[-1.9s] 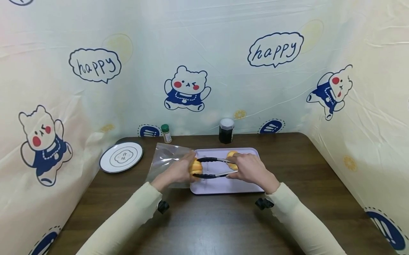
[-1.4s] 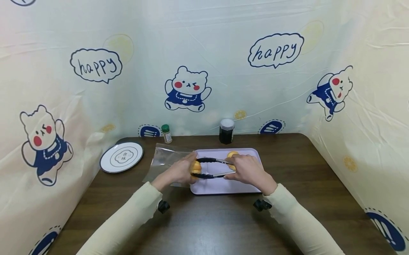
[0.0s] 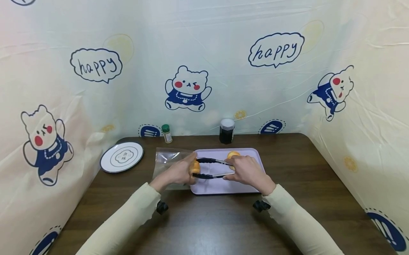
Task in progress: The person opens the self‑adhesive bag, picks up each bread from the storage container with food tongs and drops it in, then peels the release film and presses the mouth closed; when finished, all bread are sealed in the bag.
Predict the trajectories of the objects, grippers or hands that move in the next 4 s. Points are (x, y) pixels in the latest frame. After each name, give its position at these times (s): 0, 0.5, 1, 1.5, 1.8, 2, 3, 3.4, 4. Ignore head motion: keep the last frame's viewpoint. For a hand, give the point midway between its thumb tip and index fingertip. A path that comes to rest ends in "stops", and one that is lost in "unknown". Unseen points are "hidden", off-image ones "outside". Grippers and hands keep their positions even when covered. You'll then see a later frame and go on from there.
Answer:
black-tipped metal tongs: (214, 169) (213, 167) (213, 169) (222, 165) (231, 161) (240, 159) (254, 161) (253, 162) (247, 162)
golden croissant: (233, 157) (233, 157) (233, 157) (233, 157) (233, 157) (233, 157) (233, 157) (234, 161) (225, 160)
right hand: (218, 171) (217, 171) (216, 171) (227, 168) (237, 163) (245, 161) (258, 163) (258, 164) (252, 163)

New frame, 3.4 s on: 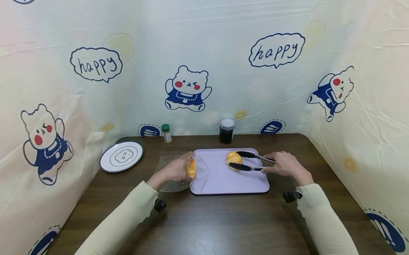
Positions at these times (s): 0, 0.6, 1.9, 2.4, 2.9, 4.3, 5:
black-tipped metal tongs: (253, 162) (247, 162) (226, 171) (223, 168) (220, 167) stops
golden croissant: (234, 161) (225, 160) (200, 172) (199, 169) stops
right hand: (258, 164) (252, 164) (231, 171) (227, 169) (225, 168) stops

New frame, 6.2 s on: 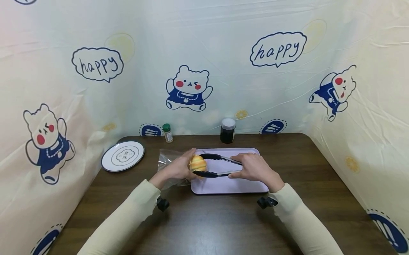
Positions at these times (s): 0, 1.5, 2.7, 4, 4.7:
black-tipped metal tongs: (220, 166) (275, 152) (278, 156) (280, 160) (280, 160)
clear self-adhesive bag: (176, 167) (180, 169) (179, 170) (185, 158) (191, 155)
golden croissant: hidden (189, 168) (188, 168) (191, 153) (197, 152)
golden croissant: (198, 165) (198, 167) (196, 166) (199, 148) (204, 144)
left hand: (191, 163) (189, 163) (188, 162) (188, 144) (192, 140)
right hand: (224, 168) (275, 158) (279, 170) (237, 158) (207, 171)

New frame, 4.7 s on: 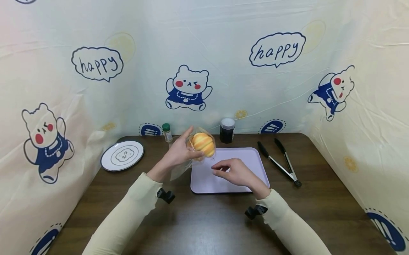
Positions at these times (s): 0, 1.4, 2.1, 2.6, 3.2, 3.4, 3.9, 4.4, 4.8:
clear self-adhesive bag: (191, 154) (200, 158) (208, 161) (215, 163) (216, 160) (215, 159) (215, 155) (210, 149) (206, 146)
golden croissant: (197, 152) (204, 150) (210, 149) (214, 157) (216, 155) (215, 154) (215, 153) (211, 147) (207, 147)
golden croissant: (203, 144) (210, 138) (213, 134) (211, 139) (212, 137) (213, 136) (215, 134) (213, 132) (209, 131)
left hand: (192, 139) (195, 134) (196, 137) (188, 136) (195, 144) (194, 144) (192, 142) (190, 133) (184, 129)
right hand: (206, 171) (210, 152) (215, 146) (219, 145) (224, 140) (224, 139) (229, 136) (230, 135) (225, 140)

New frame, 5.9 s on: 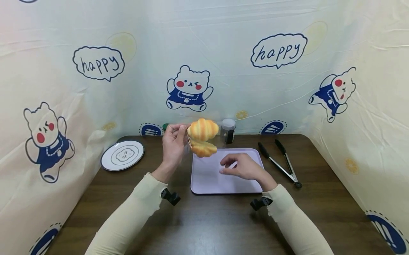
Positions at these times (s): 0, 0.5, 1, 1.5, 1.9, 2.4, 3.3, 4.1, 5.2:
clear self-adhesive bag: (203, 145) (208, 147) (214, 148) (215, 148) (216, 150) (212, 150) (210, 154) (208, 157) (207, 160)
golden croissant: (203, 148) (208, 151) (217, 152) (218, 151) (219, 155) (213, 156) (205, 162) (204, 166) (203, 168)
golden croissant: (203, 130) (209, 136) (215, 138) (217, 137) (217, 140) (216, 141) (215, 150) (214, 154) (213, 158)
left hand: (178, 126) (184, 127) (189, 132) (188, 130) (189, 131) (191, 130) (198, 131) (203, 135) (205, 137)
right hand: (215, 168) (220, 141) (227, 138) (229, 137) (230, 137) (229, 141) (226, 133) (204, 133) (205, 135)

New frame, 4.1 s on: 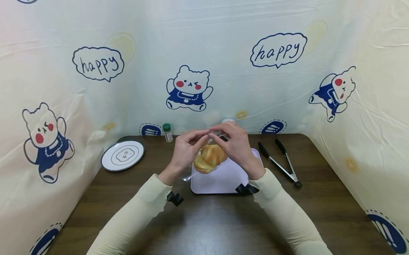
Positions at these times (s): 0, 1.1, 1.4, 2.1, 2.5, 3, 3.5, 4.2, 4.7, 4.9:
clear self-adhesive bag: (208, 157) (207, 160) (207, 160) (207, 161) (207, 160) (207, 157) (206, 152) (196, 148) stops
golden croissant: (204, 166) (202, 168) (202, 169) (203, 169) (203, 168) (201, 166) (201, 160) (191, 155) stops
golden croissant: (213, 154) (213, 158) (213, 158) (213, 159) (214, 158) (213, 156) (211, 151) (200, 145) (198, 140) (200, 140)
thin release film strip: hidden hidden hidden hidden hidden (217, 130) (228, 130) (247, 131) (254, 128) (255, 129)
left hand: (203, 135) (205, 137) (204, 138) (205, 138) (205, 137) (201, 135) (191, 132) (176, 127) (172, 123) (173, 123)
right hand: (204, 133) (205, 135) (205, 135) (207, 134) (209, 133) (217, 128) (239, 121) (264, 123) (272, 126) (274, 125)

